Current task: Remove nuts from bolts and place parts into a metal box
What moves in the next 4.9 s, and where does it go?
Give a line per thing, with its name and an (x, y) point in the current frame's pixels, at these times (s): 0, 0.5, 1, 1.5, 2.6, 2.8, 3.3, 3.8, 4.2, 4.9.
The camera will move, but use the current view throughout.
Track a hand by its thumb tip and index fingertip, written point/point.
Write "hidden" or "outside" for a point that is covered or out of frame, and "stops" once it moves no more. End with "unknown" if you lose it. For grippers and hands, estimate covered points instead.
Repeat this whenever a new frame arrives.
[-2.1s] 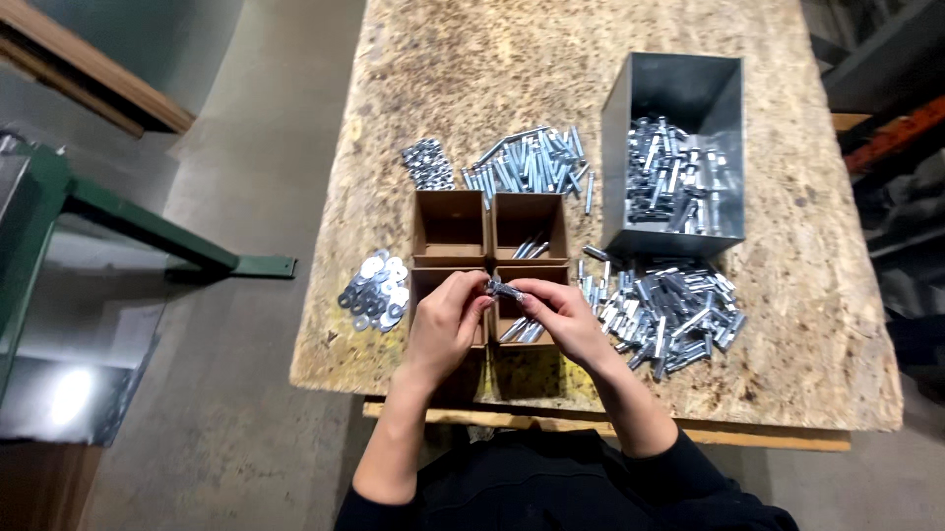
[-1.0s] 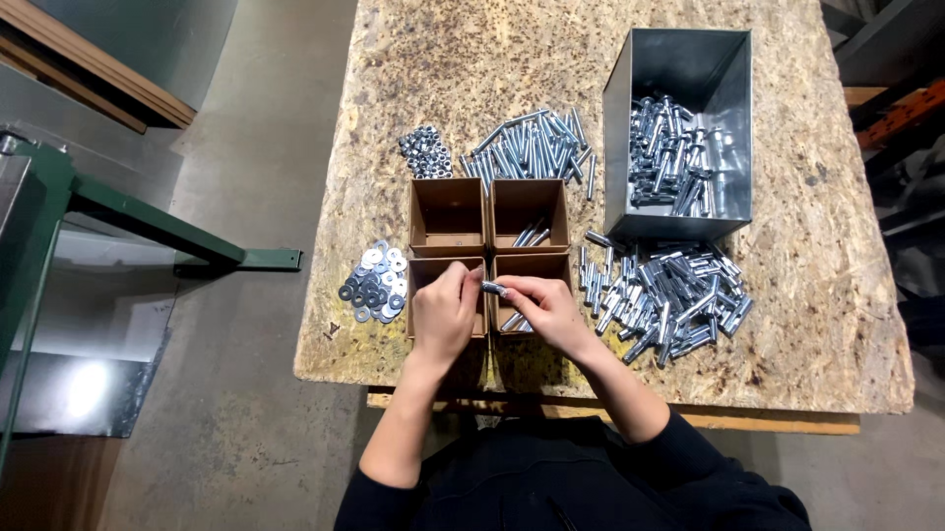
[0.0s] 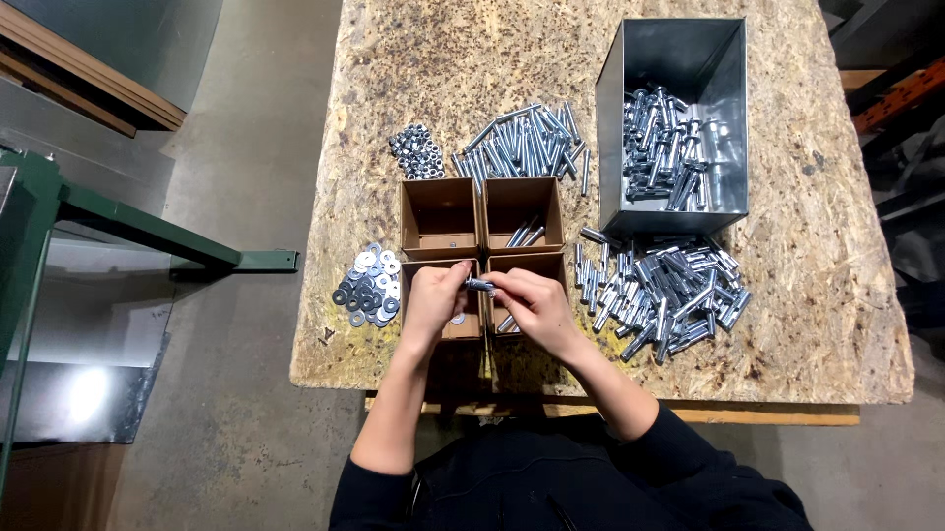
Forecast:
steel bolt: (481, 286) (490, 287) (515, 265) (525, 260) (523, 279) (530, 286) (604, 240) (567, 232) (513, 232) hidden
steel hex nut: (467, 283) (477, 282) hidden hidden (446, 244) stops
steel spacer sleeve: hidden hidden hidden hidden (517, 276) (525, 284) (534, 307) hidden hidden hidden
left hand: (469, 262)/(461, 304) (475, 270)/(470, 279) (455, 221)/(443, 213) (476, 206)/(465, 217) (489, 277)/(486, 280) (516, 283)/(521, 273) (522, 292)/(525, 296) (523, 304)/(526, 295) (439, 326)/(449, 319) (463, 322)/(469, 315)
right hand: (493, 289)/(480, 279) (496, 289)/(484, 277) (522, 270)/(510, 259) (532, 266)/(522, 251) (536, 282)/(525, 267) (532, 289)/(523, 271) (616, 249)/(608, 246) (579, 237)/(574, 222) (519, 222)/(515, 230) (618, 161)/(613, 156)

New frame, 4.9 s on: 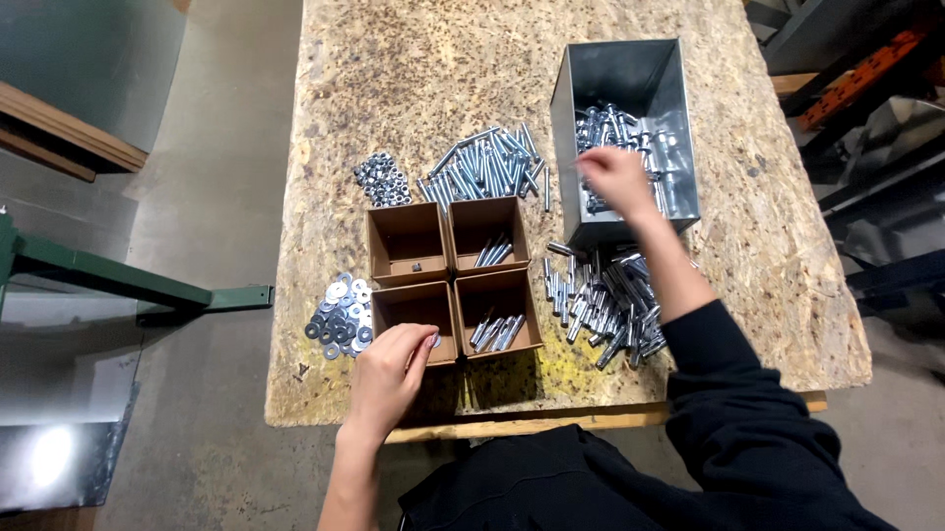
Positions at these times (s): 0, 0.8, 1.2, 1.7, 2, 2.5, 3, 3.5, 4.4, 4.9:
steel bolt: hidden hidden (625, 159) (499, 255) (470, 308) (463, 337) (462, 321) (449, 316) (440, 289) (494, 261)
steel hex nut: hidden hidden hidden hidden (454, 308) (448, 335) (445, 318) (434, 315) (420, 288) (414, 272)
flat steel washer: hidden hidden hidden (488, 249) (463, 307) (458, 313) (453, 318) hidden hidden (483, 257)
left hand: (430, 341)/(436, 334) (395, 350)/(400, 339) (418, 334)/(422, 327) (433, 297)/(432, 275) (454, 305)/(456, 300) (438, 299)/(442, 346) (431, 310)/(439, 330) (431, 311)/(433, 304) (417, 266)/(411, 307) (420, 250)/(412, 246)
right hand: (571, 174)/(565, 169) (605, 170)/(622, 171) (628, 148)/(633, 151) (510, 259)/(500, 242) (476, 314)/(460, 301) (474, 337)/(465, 330) (478, 327)/(464, 317) (459, 322)/(445, 312) (459, 298)/(446, 286) (499, 269)/(489, 255)

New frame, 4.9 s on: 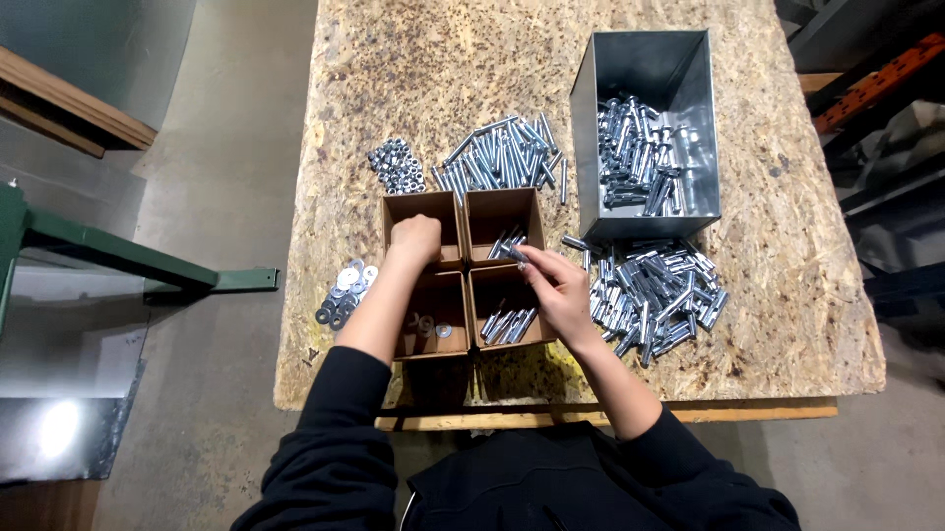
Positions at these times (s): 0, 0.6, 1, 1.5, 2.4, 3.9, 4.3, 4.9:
steel bolt: (517, 255) (499, 273) (512, 268) (521, 284) (586, 253) (497, 244) hidden hidden
flat steel washer: (506, 251) (488, 268) hidden hidden hidden hidden hidden hidden
steel spacer sleeve: hidden hidden (509, 267) (517, 282) (504, 299) hidden hidden hidden
left hand: (436, 241)/(428, 236) (482, 281)/(492, 243) (436, 314)/(442, 304) (443, 324)/(446, 314) (491, 283)/(509, 274) (501, 228)/(499, 233) (521, 251)/(517, 242) (491, 269)/(493, 266)
right hand: (521, 264)/(512, 249) (504, 279)/(496, 263) (518, 284)/(508, 267) (532, 293)/(522, 277) (595, 271)/(589, 261) (641, 263)/(636, 248) (687, 211)/(687, 196) (662, 180)/(662, 179)

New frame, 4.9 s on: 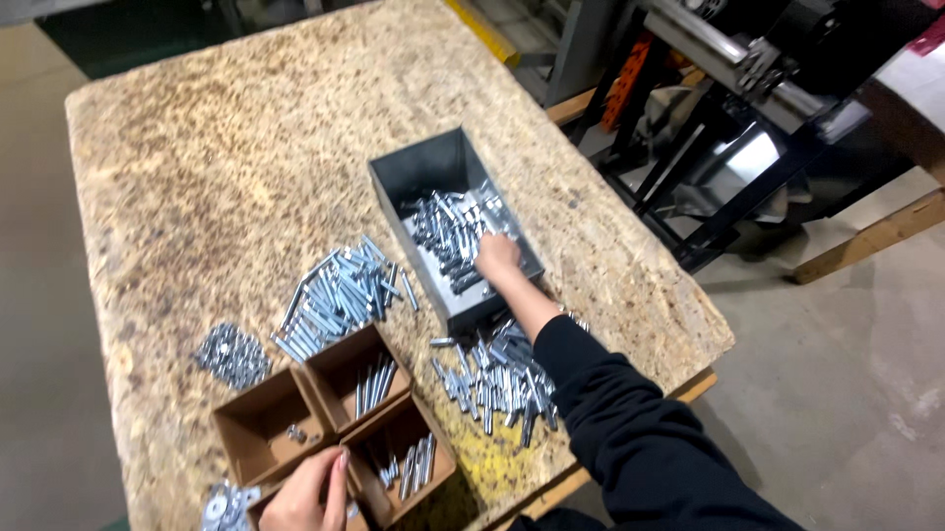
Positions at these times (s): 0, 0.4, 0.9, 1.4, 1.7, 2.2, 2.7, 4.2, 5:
steel bolt: hidden hidden (474, 243) (379, 453) (369, 516) (353, 522) (347, 516) (342, 477) (364, 451)
steel hex nut: hidden hidden hidden (363, 447) (364, 508) (340, 515) (335, 509) (327, 471) hidden
flat steel washer: hidden hidden hidden (368, 453) hidden hidden hidden (328, 483) (352, 454)
left hand: (342, 454)/(344, 447) (353, 443)/(359, 438) (354, 461)/(358, 452) (340, 503)/(327, 468) (359, 509)/(354, 501) (324, 526)/(321, 506) (325, 517)/(328, 523) (314, 481)/(320, 462) (305, 400)/(302, 397)
right hand: (487, 254)/(487, 252) (482, 254)/(487, 242) (469, 249)/(468, 234) (385, 454)/(364, 432) (371, 526)/(352, 519) outside/(341, 527) (352, 526)/(334, 514) (342, 489)/(324, 476) (369, 460)/(354, 443)

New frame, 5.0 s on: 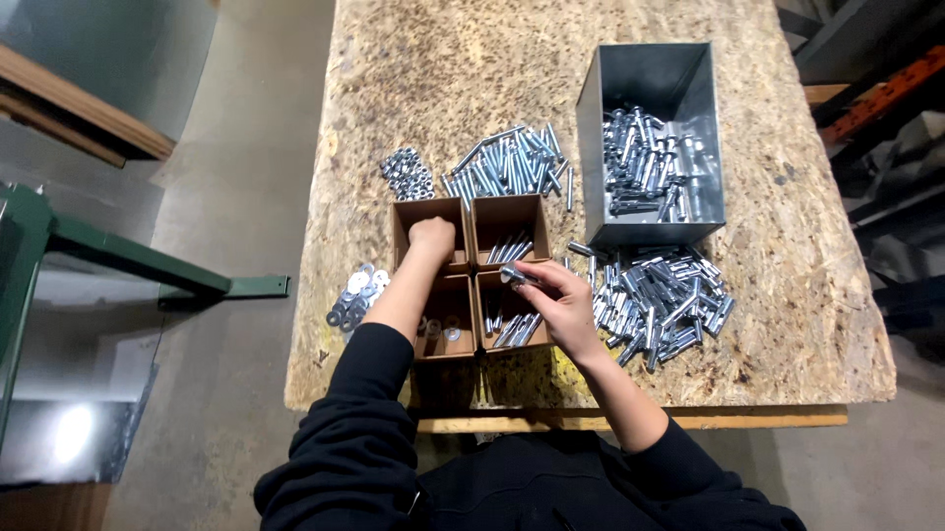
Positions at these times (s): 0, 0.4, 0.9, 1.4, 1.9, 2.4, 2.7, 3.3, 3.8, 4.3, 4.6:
steel bolt: (518, 276) (511, 282) (504, 301) (537, 286) (526, 306) (586, 271) (589, 276) (545, 282) (532, 256) (523, 239) hidden
flat steel washer: (508, 273) (499, 280) (455, 297) hidden hidden hidden hidden hidden hidden hidden hidden
steel spacer sleeve: hidden hidden (501, 300) (533, 285) (517, 303) (506, 294) (534, 323) hidden hidden hidden hidden
left hand: (446, 242)/(444, 239) (476, 240)/(480, 232) (468, 305)/(464, 285) (442, 325)/(447, 319) (517, 310)/(518, 290) (500, 281)/(504, 272) (528, 301)/(529, 306) (542, 283)/(543, 269) (510, 205)/(513, 206) (516, 228)/(515, 233) (554, 243)/(542, 238)
right hand: (517, 286)/(515, 264) (508, 293)/(506, 270) (507, 317)/(499, 296) (541, 301)/(536, 278) (517, 318)/(511, 292) (587, 286)/(583, 272) (591, 285)/(587, 273) (551, 291)/(542, 268) (608, 277)/(613, 247) (658, 274)/(664, 248) (681, 227)/(686, 208)

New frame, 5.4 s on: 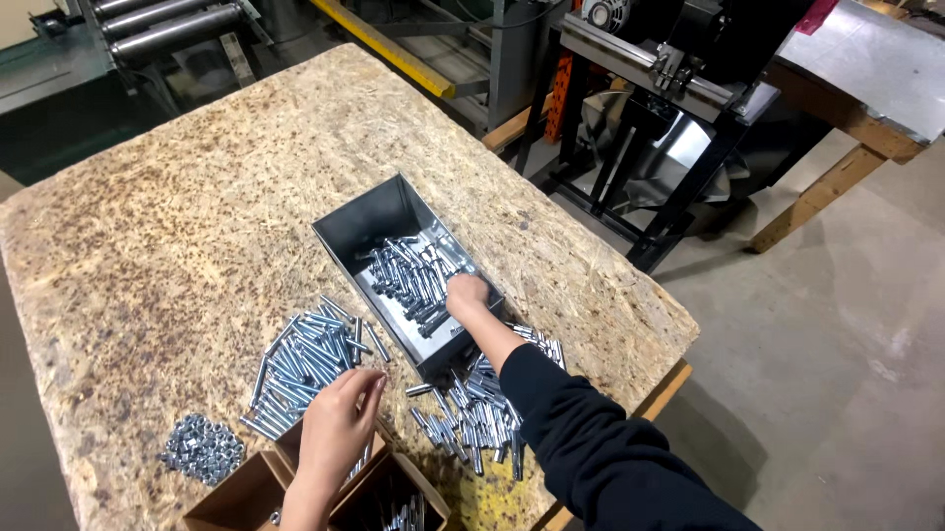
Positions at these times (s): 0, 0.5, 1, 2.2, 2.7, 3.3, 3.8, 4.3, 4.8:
steel bolt: hidden (443, 270) (374, 453) outside outside outside outside outside outside
steel hex nut: hidden hidden (353, 464) outside outside outside outside outside outside
left hand: (383, 387)/(386, 378) (361, 398)/(366, 394) outside/(298, 518) outside outside outside outside (292, 485)/(292, 479) outside
right hand: (461, 297)/(460, 294) (436, 279)/(447, 277) (388, 450)/(368, 442) outside outside outside outside outside outside

